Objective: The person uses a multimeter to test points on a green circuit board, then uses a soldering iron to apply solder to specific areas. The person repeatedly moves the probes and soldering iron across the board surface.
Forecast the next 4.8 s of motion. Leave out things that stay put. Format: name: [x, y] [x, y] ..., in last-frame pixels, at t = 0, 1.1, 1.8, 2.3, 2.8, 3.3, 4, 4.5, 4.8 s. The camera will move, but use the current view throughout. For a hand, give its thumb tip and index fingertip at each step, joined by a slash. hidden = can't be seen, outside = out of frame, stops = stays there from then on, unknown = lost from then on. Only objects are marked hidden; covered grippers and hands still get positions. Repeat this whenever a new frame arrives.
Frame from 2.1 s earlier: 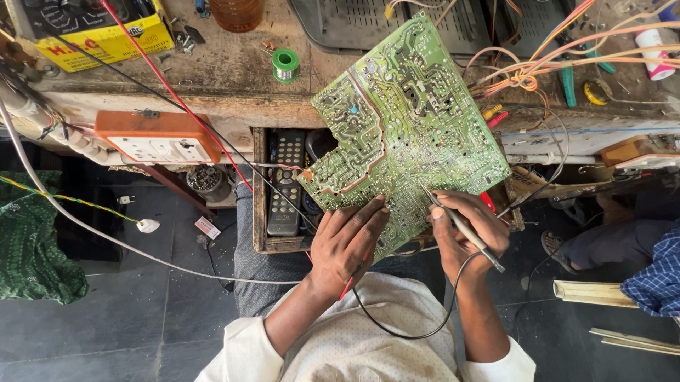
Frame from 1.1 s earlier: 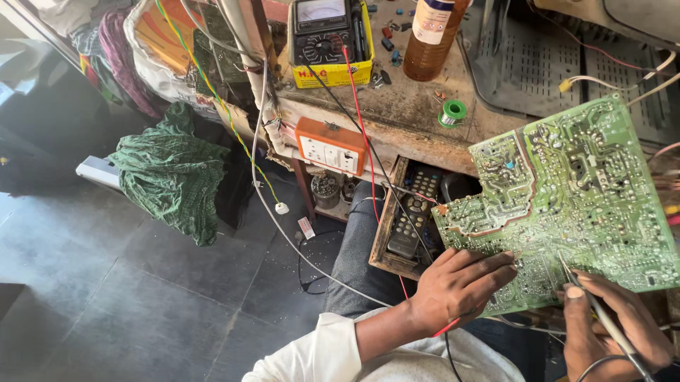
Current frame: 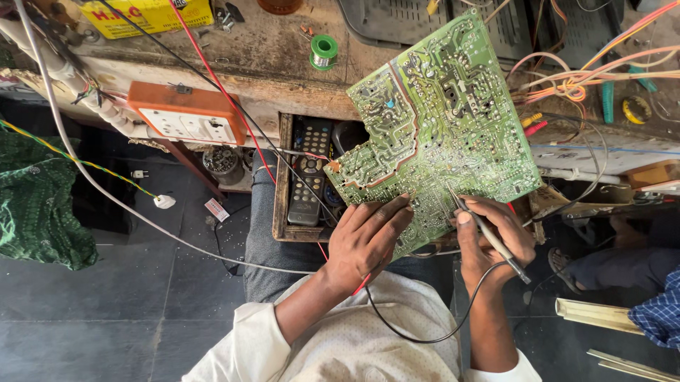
beige-handled metal test probe: [490, 236] [461, 240] [460, 239] [462, 237] [464, 237] stops
right hand: [463, 211]/[471, 200] [434, 214]/[442, 202] [435, 214]/[444, 202] [437, 214]/[445, 201] [438, 214]/[447, 202] [440, 212]/[448, 200] stops

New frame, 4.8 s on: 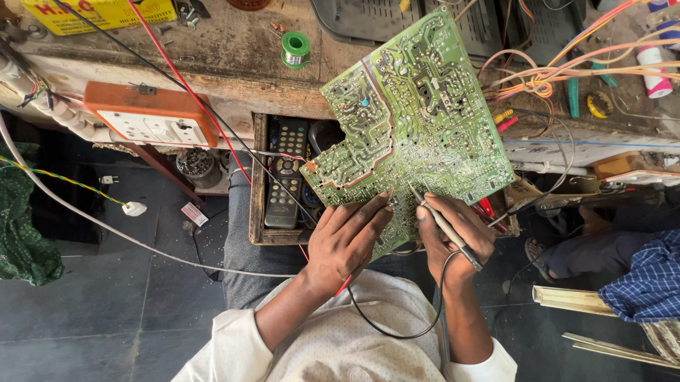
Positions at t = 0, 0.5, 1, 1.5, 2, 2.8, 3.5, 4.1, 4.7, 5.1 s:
beige-handled metal test probe: [446, 228] [448, 229] [456, 235] [461, 237] [467, 239] [469, 237] stops
right hand: [420, 205]/[430, 192] [423, 207]/[433, 193] [431, 213]/[439, 200] [437, 214]/[445, 204] [440, 215]/[449, 206] [444, 216]/[450, 206] [443, 214]/[450, 203] [441, 211]/[446, 197] [441, 208]/[443, 200] [445, 205]/[446, 199]

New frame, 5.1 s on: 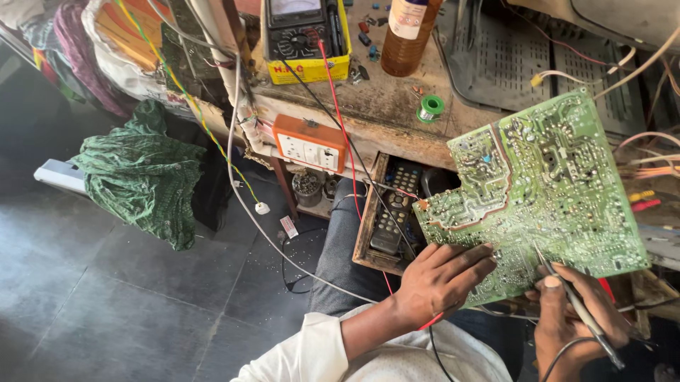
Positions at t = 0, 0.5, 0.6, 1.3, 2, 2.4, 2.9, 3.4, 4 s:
beige-handled metal test probe: [580, 309] [573, 305] [572, 306] [573, 307] [540, 350] hidden hidden hidden hidden
red multimeter probe: [432, 320] [433, 316] [432, 315] [431, 315] [446, 300] [443, 283] hidden hidden outside
left hand: [468, 281]/[495, 260] [467, 274]/[490, 256] [465, 276]/[489, 255] [463, 278]/[490, 255] [476, 266]/[488, 255] [470, 270]/[473, 258] [425, 322]/[434, 314] [453, 366]/[471, 363] [465, 381]/[484, 376]
right hand: [553, 270]/[555, 265] [548, 275]/[551, 264] [546, 275]/[550, 265] [547, 276]/[552, 266] [529, 340]/[524, 313] outside outside outside outside

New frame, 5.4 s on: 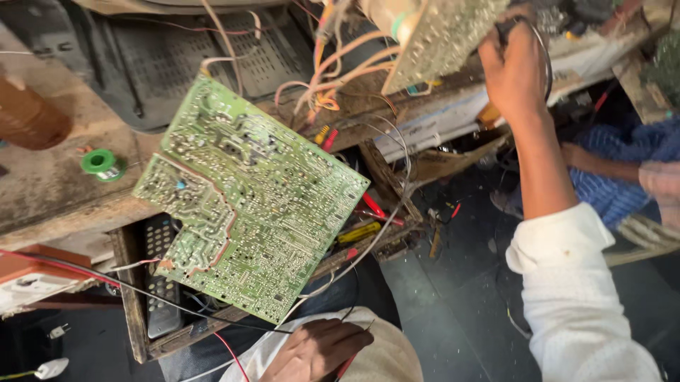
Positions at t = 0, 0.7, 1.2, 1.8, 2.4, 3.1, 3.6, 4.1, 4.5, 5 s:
red multimeter probe: [346, 364] [351, 358] [347, 357] [352, 354] [350, 350] [346, 343] [342, 338] stops
black-handled soldering iron: [504, 30] hidden hidden [553, 32] [536, 70] [526, 100] [517, 125] [362, 191] stops
left hand: [345, 355]/[366, 328] [349, 354]/[367, 331] [349, 351]/[365, 329] [352, 350]/[366, 334] [353, 346]/[364, 328] [342, 357]/[367, 329] [230, 328]/[212, 328] [220, 324]/[200, 315] [222, 322]/[205, 318] [223, 323]/[205, 319]
right hand: [498, 32]/[504, 31] [470, 37]/[475, 32] [469, 35]/[466, 22] [576, 20]/[567, 28] [562, 56]/[544, 68] [452, 66]/[471, 52] [582, 107]/[565, 122] [384, 170]/[383, 180] [380, 177]/[381, 183] [388, 175]/[386, 181]

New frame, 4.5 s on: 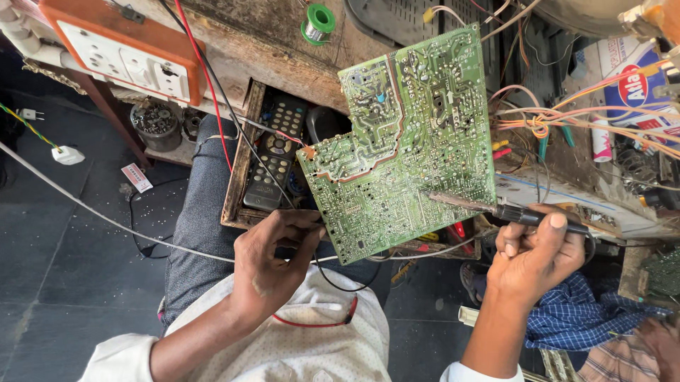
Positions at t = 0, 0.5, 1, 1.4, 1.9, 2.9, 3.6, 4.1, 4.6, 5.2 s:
black-handled soldering iron: [510, 213] [513, 214] [510, 214] [511, 216] [509, 215] [513, 222] [509, 222] [575, 234] [555, 221] [530, 247]
right hand: [561, 217]/[530, 219] [566, 220]/[534, 220] [564, 221]/[539, 217] [567, 223]/[538, 221] [564, 224]/[537, 219] [567, 228]/[535, 225] [563, 230]/[532, 226] [604, 255]/[580, 250] [573, 239]/[561, 231] [590, 259]/[553, 263]

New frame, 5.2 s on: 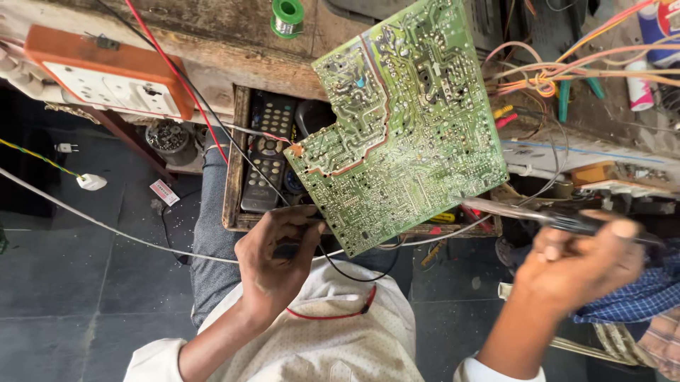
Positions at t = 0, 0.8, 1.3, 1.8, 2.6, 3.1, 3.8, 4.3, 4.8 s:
black-handled soldering iron: [555, 220] [519, 201] [520, 201] [519, 203] [519, 204] [519, 205] [619, 213] [599, 184] [577, 223]
right hand: [625, 228]/[582, 235] [579, 201]/[542, 209] [580, 202]/[544, 210] [579, 205]/[543, 213] [579, 206]/[546, 215] [579, 207]/[542, 212] [670, 233]/[626, 232] [622, 203]/[607, 192] [647, 235]/[605, 239]

